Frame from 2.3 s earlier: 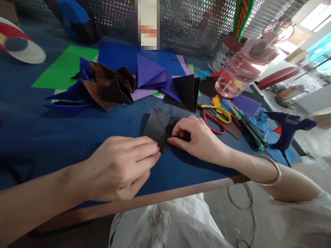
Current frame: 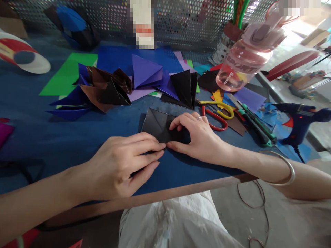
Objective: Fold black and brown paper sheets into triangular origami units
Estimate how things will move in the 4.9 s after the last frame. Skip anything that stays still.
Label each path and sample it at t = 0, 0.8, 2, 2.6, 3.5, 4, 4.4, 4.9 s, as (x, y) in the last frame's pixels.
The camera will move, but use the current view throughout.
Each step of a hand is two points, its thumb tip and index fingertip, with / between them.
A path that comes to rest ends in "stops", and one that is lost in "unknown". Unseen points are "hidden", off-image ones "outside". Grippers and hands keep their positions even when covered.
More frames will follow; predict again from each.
left hand: (155, 159)/(166, 157) (136, 149)/(163, 149) (162, 137)/(158, 139) (160, 138)/(157, 140) (158, 137)/(150, 128) (146, 127)/(140, 121) (155, 148)/(156, 152) (153, 144)/(150, 147)
right hand: (169, 144)/(173, 131) (187, 136)/(164, 138) (181, 150)/(163, 160) (181, 150)/(158, 153) (180, 152)/(157, 156) (181, 151)/(157, 157) (177, 152)/(156, 156) (176, 154)/(158, 158)

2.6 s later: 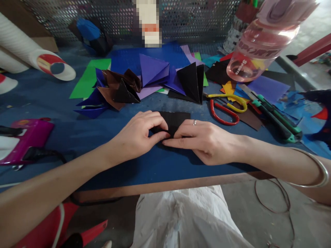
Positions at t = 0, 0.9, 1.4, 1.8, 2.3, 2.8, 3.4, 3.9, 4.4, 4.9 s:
left hand: (167, 132)/(164, 134) (166, 131)/(157, 123) (154, 122)/(148, 117) (162, 142)/(163, 145) (161, 138)/(158, 141) (154, 128)/(148, 131) (165, 143)/(174, 141) (161, 142)/(174, 135) (148, 136)/(166, 137) (149, 133)/(164, 133)
right hand: (187, 143)/(165, 146) (186, 146)/(164, 149) (187, 145)/(164, 150) (183, 146)/(164, 149) (182, 148)/(165, 151) (184, 148)/(166, 153) (192, 127)/(174, 129) (194, 119)/(181, 116) (181, 146)/(181, 149) (184, 141)/(173, 135)

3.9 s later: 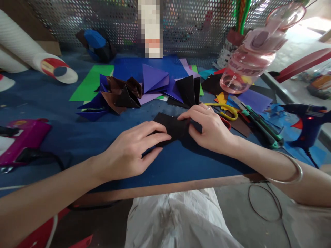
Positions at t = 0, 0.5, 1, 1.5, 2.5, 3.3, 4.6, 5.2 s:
black origami paper: (173, 127) (168, 127) (167, 131) (167, 131) (167, 136) stops
left hand: (160, 146)/(173, 139) (148, 140)/(165, 141) (149, 137)/(163, 137) (149, 138)/(162, 137) (149, 156)/(169, 162) (147, 160)/(171, 164) (160, 161)/(176, 155) (163, 168)/(173, 156)
right hand: (191, 125)/(179, 122) (179, 149)/(178, 153) (182, 145)/(172, 139) (183, 141)/(177, 145) (169, 143)/(177, 143) (169, 140)/(177, 142) stops

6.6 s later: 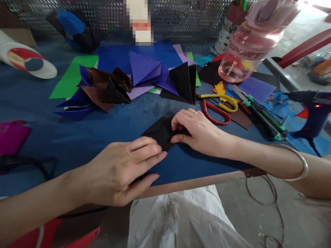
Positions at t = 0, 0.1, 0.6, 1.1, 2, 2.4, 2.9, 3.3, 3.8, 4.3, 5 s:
black origami paper: (162, 132) (163, 133) (164, 133) (166, 133) (171, 133) (167, 132) (165, 132) (164, 137) (162, 135) (159, 134) (161, 130)
left hand: (154, 170)/(168, 157) (154, 171)/(168, 158) (155, 171)/(168, 158) (152, 171)/(166, 160) (159, 166)/(160, 155) (144, 142)/(155, 139) (143, 141)/(156, 139) (145, 147)/(157, 144) (152, 160)/(161, 157) (150, 164)/(161, 160) (151, 161)/(163, 154)
right hand: (169, 138)/(175, 132) (170, 138)/(175, 132) (171, 146)/(172, 131) (184, 136)/(176, 127) (187, 122)/(175, 114) (190, 133)/(171, 135) (181, 130)/(166, 135) (179, 154)/(171, 148) (173, 149)/(173, 147) (165, 137)/(172, 139) (165, 137)/(173, 136)

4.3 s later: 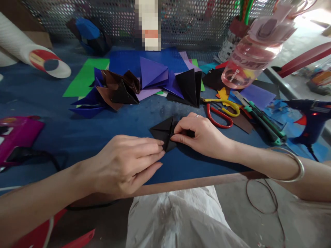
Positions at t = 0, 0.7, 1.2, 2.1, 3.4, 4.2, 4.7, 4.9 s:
black origami paper: (165, 134) (168, 130) (167, 129) (170, 131) (171, 132) (171, 132) (169, 133) (175, 142)
left hand: (157, 161)/(167, 158) (158, 158)/(170, 153) (163, 164)/(175, 152) (164, 164)/(171, 152) (159, 166)/(169, 155) (154, 166)/(171, 157) (158, 131)/(163, 123) (163, 130)/(167, 116)
right hand: (171, 137)/(177, 139) (170, 137)/(178, 137) (170, 137)/(178, 131) (174, 142)/(178, 128) (172, 146)/(179, 124) (190, 135)/(180, 125) (180, 130)/(177, 125) (181, 124)/(174, 127)

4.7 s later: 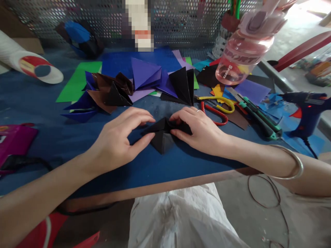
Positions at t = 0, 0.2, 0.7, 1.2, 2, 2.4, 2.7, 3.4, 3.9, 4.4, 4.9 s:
black origami paper: (163, 134) (168, 143) (160, 134) (159, 126) (155, 126) (156, 129) (157, 129) (158, 120) (153, 136) (160, 116) (158, 120)
left hand: (151, 132)/(156, 123) (155, 131)/(160, 117) (162, 132)/(163, 121) (156, 123)/(157, 113) (147, 115)/(147, 127) (148, 118)/(145, 125) (149, 118)/(144, 123) (152, 127)/(150, 120) (147, 121)/(149, 130) unknown
right hand: (174, 129)/(171, 124) (174, 124)/(167, 127) (169, 130)/(162, 113) (171, 125)/(168, 109) (171, 127)/(167, 107) (169, 127)/(165, 120) (164, 140)/(164, 123) (167, 131)/(166, 126) (166, 144)/(162, 143) (166, 130)/(164, 128) (166, 132)/(166, 120)

